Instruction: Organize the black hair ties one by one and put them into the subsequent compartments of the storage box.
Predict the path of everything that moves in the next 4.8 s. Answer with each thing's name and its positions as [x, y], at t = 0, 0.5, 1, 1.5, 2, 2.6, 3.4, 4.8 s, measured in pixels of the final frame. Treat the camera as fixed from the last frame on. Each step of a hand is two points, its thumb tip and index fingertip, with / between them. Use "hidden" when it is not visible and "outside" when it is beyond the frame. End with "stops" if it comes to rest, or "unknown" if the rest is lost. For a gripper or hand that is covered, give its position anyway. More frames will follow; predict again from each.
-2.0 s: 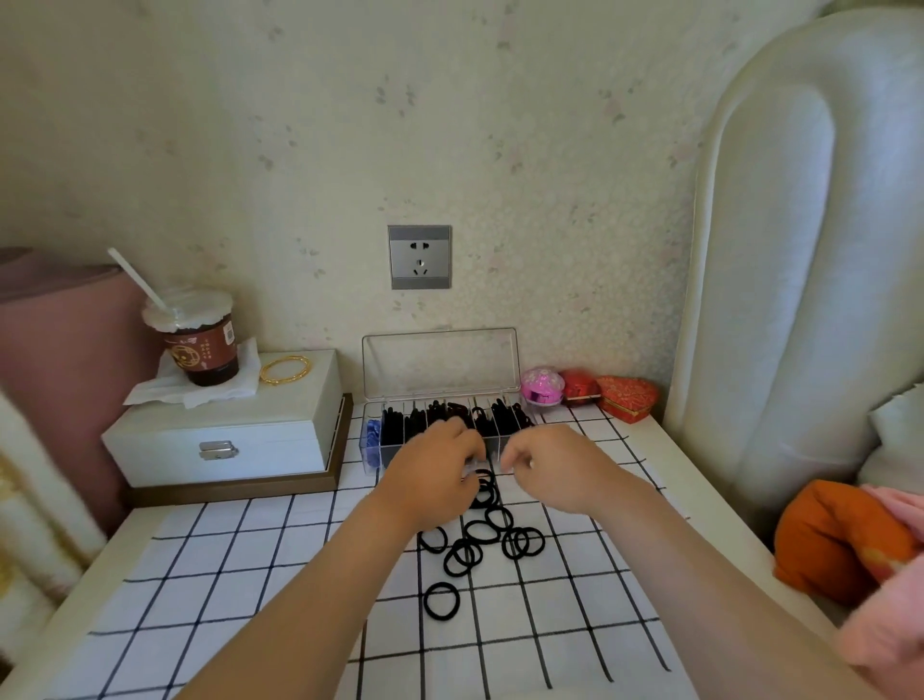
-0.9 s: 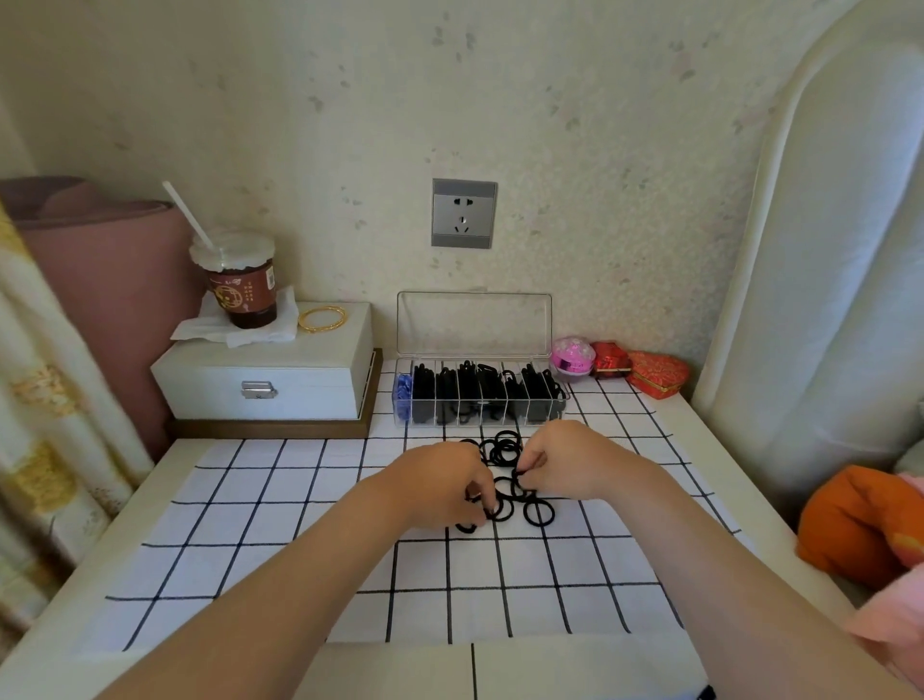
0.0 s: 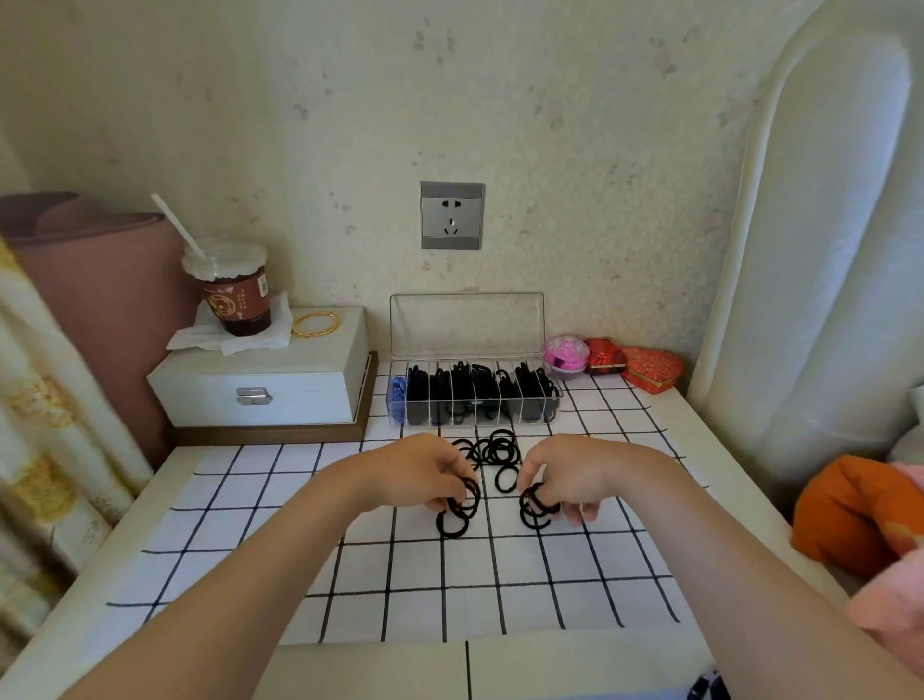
bunch of black hair ties: [539, 502] [516, 496] [512, 491] [513, 486] [524, 500] [521, 490] [493, 459] [470, 452]
bunch of black hair ties: [461, 501] [448, 521] [450, 490] [459, 459] [467, 464] [461, 466] [457, 460] [463, 453]
left hand: [466, 487]/[478, 489] [454, 507]/[465, 509] [440, 476]/[453, 467] [446, 446]/[461, 435] [464, 453]/[465, 445] [466, 455]/[468, 444] [454, 445]/[467, 437] [473, 447]/[490, 434]
right hand: [540, 498]/[524, 494] [520, 494]/[504, 486] [516, 486]/[518, 493] [516, 479]/[526, 484] [527, 494]/[532, 487] [522, 485]/[514, 488] [499, 457]/[498, 464] [477, 454]/[479, 448]

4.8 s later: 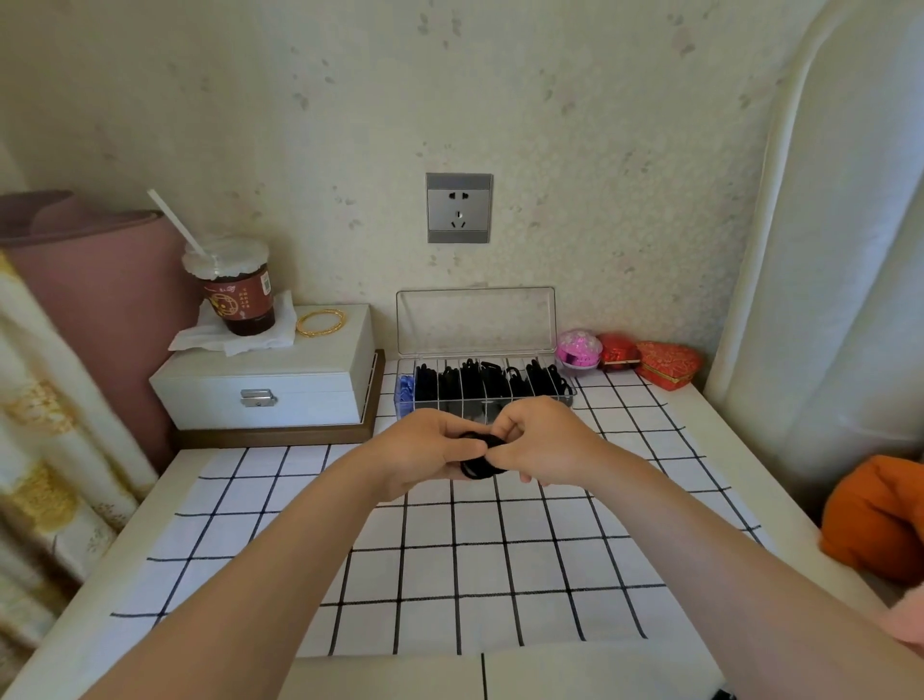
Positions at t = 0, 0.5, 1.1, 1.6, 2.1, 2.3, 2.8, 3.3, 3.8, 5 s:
bunch of black hair ties: [482, 455] [474, 439] [521, 366] [505, 368] [525, 370] [515, 373] [510, 377] [515, 373] stops
bunch of black hair ties: [475, 455] [470, 438] [518, 366] [503, 368] [522, 370] [513, 373] [508, 377] [513, 373] stops
left hand: [485, 450]/[503, 436] [483, 429]/[489, 422] [477, 342]/[476, 335] [500, 370]/[502, 342] [520, 377]/[518, 362] [509, 375]/[519, 357] [507, 381]/[515, 358] [517, 398]/[518, 357] [511, 382]/[513, 347] [527, 398]/[522, 351]
right hand: [489, 456]/[492, 451] [483, 438]/[478, 438] [520, 358]/[531, 355] [508, 357]/[523, 366] [525, 376]/[524, 346] [532, 380]/[519, 383] [516, 393]/[515, 403] [538, 377]/[514, 368] [524, 354]/[528, 342] [548, 380]/[533, 376]

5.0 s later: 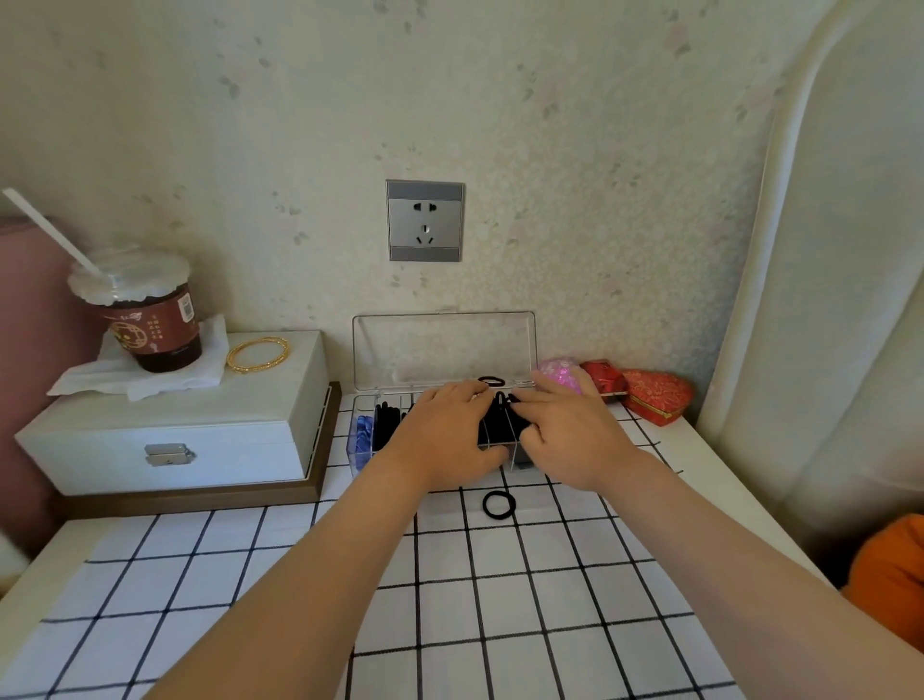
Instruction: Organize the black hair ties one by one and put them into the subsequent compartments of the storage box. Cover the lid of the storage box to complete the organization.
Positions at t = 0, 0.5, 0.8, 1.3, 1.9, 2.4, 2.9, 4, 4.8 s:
clear plastic storage box lid: [445, 348] [445, 348] [445, 348] [445, 348] [445, 348] [445, 348] [445, 348] [448, 347] [460, 377]
black hair tie: [498, 504] [498, 504] [497, 506] [445, 403] [443, 414] hidden hidden hidden hidden
black hair tie: [491, 381] [491, 381] [491, 381] [488, 389] [485, 377] [476, 404] hidden hidden hidden
left hand: [506, 444]/[500, 387] [480, 467]/[489, 465] [486, 514]/[504, 494] [448, 399]/[466, 395] [444, 405]/[444, 404] [430, 413]/[449, 386] [427, 410]/[434, 360] [377, 354]/[353, 317] [389, 381]/[388, 361]
right hand: [532, 423]/[512, 415] [511, 481]/[491, 481] [506, 506]/[503, 519] [496, 382]/[487, 382] [488, 376]/[479, 371] [473, 408]/[472, 414] [463, 453]/[469, 435] [545, 349]/[535, 324] [541, 385]/[533, 370]

